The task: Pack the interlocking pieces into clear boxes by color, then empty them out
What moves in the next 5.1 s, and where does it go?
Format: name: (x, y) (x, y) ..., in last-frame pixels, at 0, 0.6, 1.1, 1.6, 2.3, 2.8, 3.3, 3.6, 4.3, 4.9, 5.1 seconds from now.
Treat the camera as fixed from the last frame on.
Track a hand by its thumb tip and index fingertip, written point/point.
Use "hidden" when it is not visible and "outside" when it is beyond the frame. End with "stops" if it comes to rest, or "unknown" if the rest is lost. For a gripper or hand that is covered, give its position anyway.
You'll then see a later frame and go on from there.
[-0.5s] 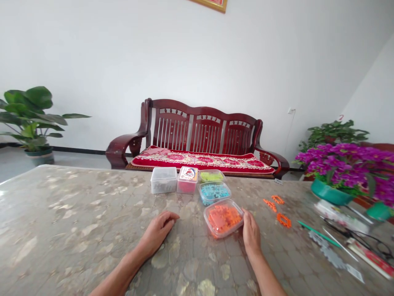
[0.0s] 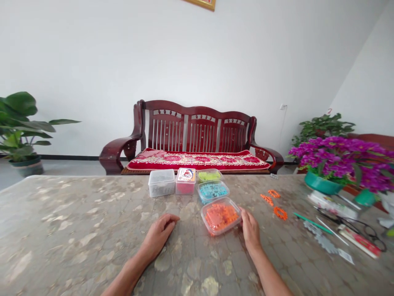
clear plastic box: (221, 219) (204, 222) (201, 224) (198, 223) (192, 227) (191, 226) (192, 226) (190, 227) (195, 223) stops
clear plastic lid: (221, 213) (205, 214) (203, 215) (200, 214) (195, 218) (194, 217) (196, 211) (193, 211) (209, 199) (251, 213) (251, 216)
bunch of orange interlocking pieces: (221, 218) (204, 219) (202, 221) (199, 220) (194, 223) (193, 222) (193, 224) (191, 225) (196, 221) (196, 224) (196, 224)
left hand: (174, 223)/(178, 222) (179, 237)/(184, 210) (181, 229)/(184, 209) (183, 229)/(183, 207) (182, 234)/(188, 212) (193, 232)/(197, 218) (188, 220)/(181, 201) (189, 216)/(177, 198) (189, 219)/(177, 201) (178, 218)/(179, 205) (178, 218)/(180, 206)
right hand: (244, 210)/(237, 209) (229, 219)/(225, 225) (218, 232)/(216, 214) (216, 234)/(213, 218) (208, 241)/(202, 227) (204, 234)/(198, 229) (207, 223)/(202, 223) (206, 224)/(201, 224) (230, 209)/(223, 208) (257, 203)/(261, 199) (226, 214)/(221, 209)

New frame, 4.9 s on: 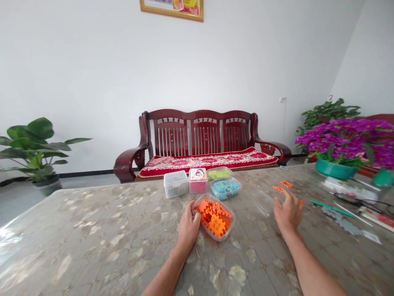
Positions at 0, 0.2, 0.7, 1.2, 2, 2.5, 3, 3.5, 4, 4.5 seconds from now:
clear plastic box: (214, 218) (214, 218) (209, 214) (198, 209) (243, 184) (282, 197) stops
clear plastic box: (225, 191) (225, 191) (225, 191) (225, 191) (225, 191) (225, 191) (225, 191) (225, 189) (227, 192) (215, 212)
clear plastic lid: (225, 186) (225, 186) (225, 186) (225, 186) (225, 186) (225, 186) (225, 186) (225, 184) (227, 186) (215, 203)
bunch of orange interlocking pieces: (214, 218) (212, 218) (202, 216) (179, 240) (190, 241) stops
bunch of blue interlocking pieces: (225, 190) (225, 190) (225, 190) (225, 190) (225, 190) (225, 190) (225, 190) (224, 189) (226, 192) (216, 213)
left hand: (196, 214)/(195, 202) (196, 214)/(195, 203) (192, 207)/(195, 199) (189, 202)/(188, 195) (202, 224)/(207, 210) (186, 212)/(190, 203) (181, 212)/(186, 204) (182, 212)/(188, 205) (182, 213)/(188, 205) (198, 212)/(191, 195)
right hand: (271, 192)/(274, 188) (242, 205)/(236, 202) (226, 215)/(226, 202) (218, 219)/(217, 201) (254, 197)/(266, 185) (291, 198)/(294, 202) unknown

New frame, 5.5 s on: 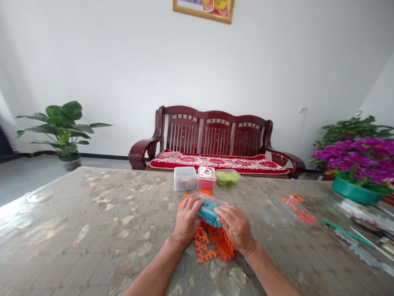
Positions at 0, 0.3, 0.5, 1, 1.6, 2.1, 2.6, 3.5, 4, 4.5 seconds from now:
clear plastic box: (209, 212) (209, 213) (210, 215) (208, 214) (208, 215) (207, 211) (207, 212) (206, 212) (208, 205) (207, 201)
clear plastic lid: (211, 202) (211, 205) (211, 206) (210, 204) (209, 204) (208, 199) (207, 200) (216, 193) (237, 193) (235, 192)
bunch of blue interlocking pieces: (209, 213) (209, 214) (210, 215) (208, 216) (207, 216) (207, 212) (208, 214) (207, 212) (209, 204) (208, 200)
left hand: (195, 215)/(205, 204) (197, 216)/(205, 204) (206, 219)/(206, 203) (206, 210)/(200, 194) (206, 214)/(195, 190) (206, 217)/(205, 197) (214, 223)/(214, 211) (191, 200)/(190, 196) (192, 197)/(193, 199) (193, 200)/(189, 200)
right hand: (219, 219)/(214, 210) (221, 215)/(214, 210) (221, 214)/(215, 211) (221, 211)/(215, 213) (219, 210)/(215, 215) (221, 208)/(217, 210) (221, 209)/(216, 209) (235, 198)/(230, 197) (252, 199)/(248, 200) unknown

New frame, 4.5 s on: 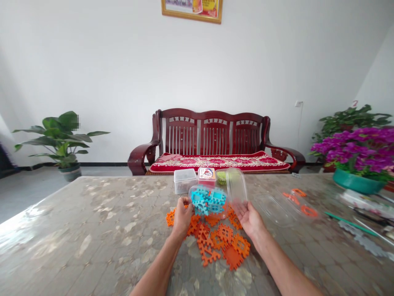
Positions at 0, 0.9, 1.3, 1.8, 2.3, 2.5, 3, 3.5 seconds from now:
clear plastic box: (208, 202) (203, 198) (202, 197) (207, 201) (210, 205) (210, 204) (214, 204) (212, 207)
clear plastic lid: (236, 190) (233, 187) (234, 185) (210, 195) (211, 198) (211, 198) (215, 200) (212, 202)
bunch of blue interlocking pieces: (208, 201) (208, 230) stops
left hand: (194, 202)/(191, 202) (186, 197)/(181, 198) (184, 195)/(181, 197) (191, 197)/(190, 194) (192, 193)/(195, 196) (195, 194)/(196, 194) (195, 200)/(197, 198) (197, 193)/(200, 188)

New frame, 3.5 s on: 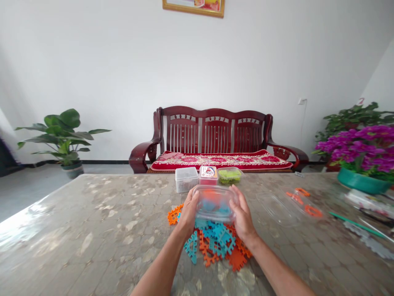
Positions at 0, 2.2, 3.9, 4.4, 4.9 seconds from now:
clear plastic box: (303, 205) (303, 205) (206, 201) stops
clear plastic lid: (282, 210) (282, 210) (276, 209) (264, 208) (216, 201)
clear plastic box: (214, 206) (336, 254) (342, 257) stops
clear plastic lid: (214, 201) (337, 248) (345, 253) stops
left hand: (199, 191)/(201, 187) (190, 202)/(193, 197) (192, 197)/(194, 193) (191, 195)/(193, 193) unknown
right hand: (232, 200)/(232, 188) (336, 226)/(337, 235) (269, 213)/(272, 202) (262, 200)/(266, 198) (222, 207)/(216, 208)

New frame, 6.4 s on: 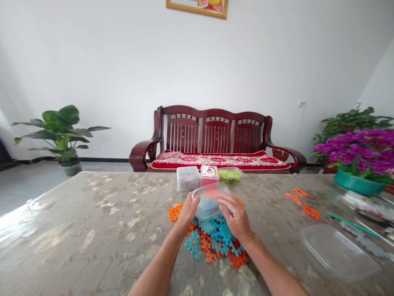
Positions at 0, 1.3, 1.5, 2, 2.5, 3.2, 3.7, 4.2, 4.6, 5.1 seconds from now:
clear plastic box: (211, 205) (219, 211) (222, 213) (220, 211) (220, 209) (331, 234) (340, 241) (346, 239) stops
clear plastic lid: (211, 200) (219, 207) (223, 210) (220, 206) (220, 204) (332, 225) (342, 235) (347, 234) stops
bunch of orange interlocking pieces: (213, 238) (213, 238) (213, 238) (213, 238) (213, 238) (213, 238) (213, 238) (213, 238) (218, 229) (215, 229)
bunch of blue interlocking pieces: (211, 232) (211, 232) (211, 232) (211, 232) (211, 232) (211, 232) (211, 232) (220, 221) (219, 216) (215, 217)
left hand: (199, 196)/(201, 192) (206, 196)/(209, 195) (205, 196)/(211, 198) (202, 193)/(208, 195) (201, 196)/(207, 194) (208, 211)/(210, 208) (207, 215)/(210, 213) (223, 243)/(224, 221) (214, 223)/(220, 213) (207, 219)/(212, 209)
right hand: (221, 206)/(216, 200) (237, 192)/(230, 195) (239, 191)/(230, 198) (236, 194)/(233, 191) (228, 222)/(222, 213) (354, 245)/(341, 241) (382, 269)/(357, 254) (314, 260)/(295, 259) (277, 232)/(265, 232) (224, 224)/(219, 206)

